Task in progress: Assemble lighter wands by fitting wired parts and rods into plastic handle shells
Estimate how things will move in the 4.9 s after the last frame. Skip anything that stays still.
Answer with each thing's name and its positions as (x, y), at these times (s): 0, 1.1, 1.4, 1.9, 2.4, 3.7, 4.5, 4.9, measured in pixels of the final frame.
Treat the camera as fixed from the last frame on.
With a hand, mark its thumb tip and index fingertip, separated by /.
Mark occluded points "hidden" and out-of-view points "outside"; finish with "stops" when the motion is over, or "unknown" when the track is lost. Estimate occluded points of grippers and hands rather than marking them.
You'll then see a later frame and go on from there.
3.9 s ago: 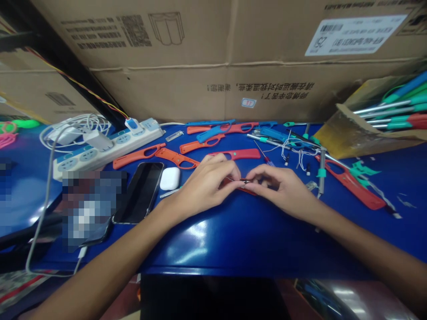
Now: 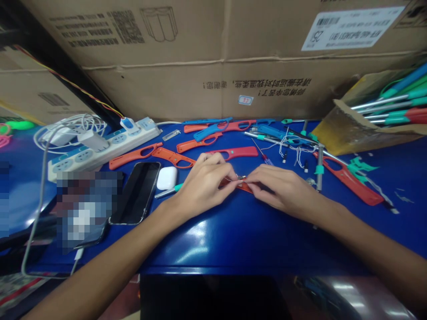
right hand: (251, 189)/(244, 188) (251, 188)/(246, 188) (250, 187)/(245, 187) (251, 187)/(248, 189) (251, 180)/(249, 183) (252, 185)/(251, 192) (266, 167)/(264, 170) (249, 186)/(242, 176)

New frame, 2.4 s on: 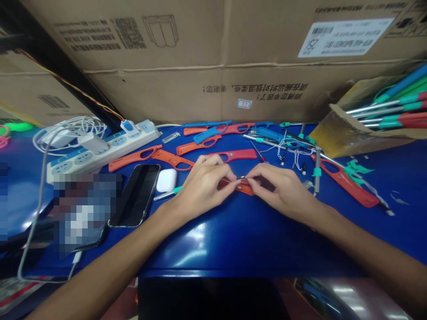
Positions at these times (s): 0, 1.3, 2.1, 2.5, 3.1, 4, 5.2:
left hand: (238, 182)/(233, 184) (238, 184)/(235, 187) (236, 181)/(231, 184) (239, 183)/(236, 186) (247, 187)/(242, 184) (241, 184)/(246, 181) (241, 183)/(245, 180)
right hand: (250, 183)/(248, 185) (250, 187)/(250, 194) (264, 170)/(263, 173) (248, 189)/(241, 178) (252, 184)/(246, 184) (245, 189)/(239, 190) (254, 177)/(249, 171)

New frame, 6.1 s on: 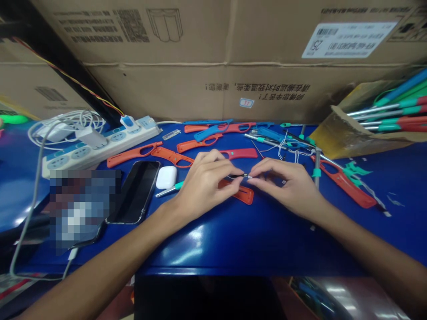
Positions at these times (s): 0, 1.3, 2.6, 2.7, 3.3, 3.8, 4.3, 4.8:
orange plastic handle shell: (240, 193) (240, 193) (240, 193) (240, 193) (250, 189) (240, 192) stops
metal rod with green collar and wired igniter: (238, 176) (240, 177) (240, 178) (238, 178) (234, 183) (215, 182) (213, 172) (217, 172)
left hand: (242, 180)/(243, 177) (244, 181)/(247, 178) (242, 181)/(246, 177) (240, 181)/(245, 178) (241, 186)/(242, 181) (214, 186)/(207, 180) (208, 177)/(206, 177) (215, 177)/(210, 175)
right hand: (250, 180)/(251, 179) (250, 179)/(248, 178) (250, 182)/(249, 176) (247, 187)/(248, 176) (264, 192)/(254, 179) (251, 193)/(241, 183) (251, 181)/(244, 176) (254, 178)/(247, 177)

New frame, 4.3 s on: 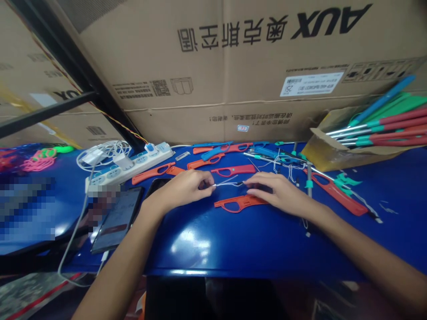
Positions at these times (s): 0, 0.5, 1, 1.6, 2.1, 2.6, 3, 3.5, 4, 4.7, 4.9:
metal rod with green collar and wired igniter: (218, 185) (220, 185) (219, 200) (218, 198) (220, 201) (227, 199) stops
left hand: (214, 189)/(212, 189) (219, 189)/(215, 188) (221, 206)/(214, 202) (219, 203)/(213, 200) (220, 206)/(213, 202) (241, 207)/(239, 201) (239, 196)/(238, 196) (239, 201)/(237, 199) (234, 197)/(232, 196) (238, 200)/(236, 199) (237, 200)/(236, 199)
right hand: (249, 192)/(243, 188) (251, 189)/(245, 188) (250, 207)/(246, 208) (250, 207)/(247, 207) (250, 206)/(246, 207) (249, 202)/(243, 202) (243, 201)/(242, 199) (244, 201)/(241, 202) (246, 197)/(244, 197) (241, 201)/(240, 199) (241, 201)/(240, 200)

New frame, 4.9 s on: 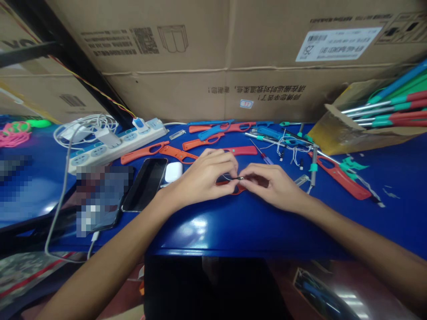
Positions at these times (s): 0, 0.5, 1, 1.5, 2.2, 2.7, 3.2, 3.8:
left hand: (237, 182)/(236, 181) (237, 181)/(234, 183) (239, 178)/(240, 179) (239, 172)/(235, 177) (242, 179)/(237, 187) (243, 178)/(237, 187) (243, 177)/(236, 188) (240, 176)/(238, 184)

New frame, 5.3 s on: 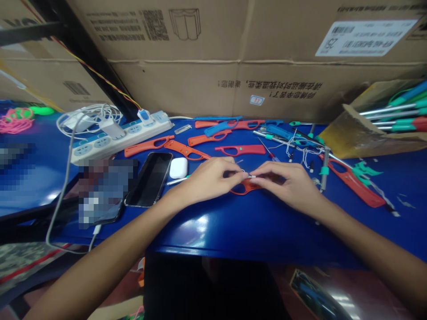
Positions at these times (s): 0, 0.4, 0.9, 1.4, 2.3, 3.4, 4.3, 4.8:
metal rod with green collar and wired igniter: (239, 172) (240, 172) (240, 172) (240, 171) (241, 169) (240, 170) (236, 178) (220, 178)
left hand: (247, 175)/(245, 185) (247, 176)/(245, 185) (248, 175)/(246, 185) (249, 177)/(250, 185) (248, 176)/(250, 184) (250, 174)/(249, 184) (244, 183)/(243, 181) (217, 182)/(218, 179)
right hand: (253, 181)/(251, 179) (253, 181)/(249, 180) (253, 181)/(249, 180) (253, 182)/(250, 181) (253, 183)/(251, 177) (252, 179)/(250, 178) (254, 185)/(248, 183) (253, 187)/(249, 189)

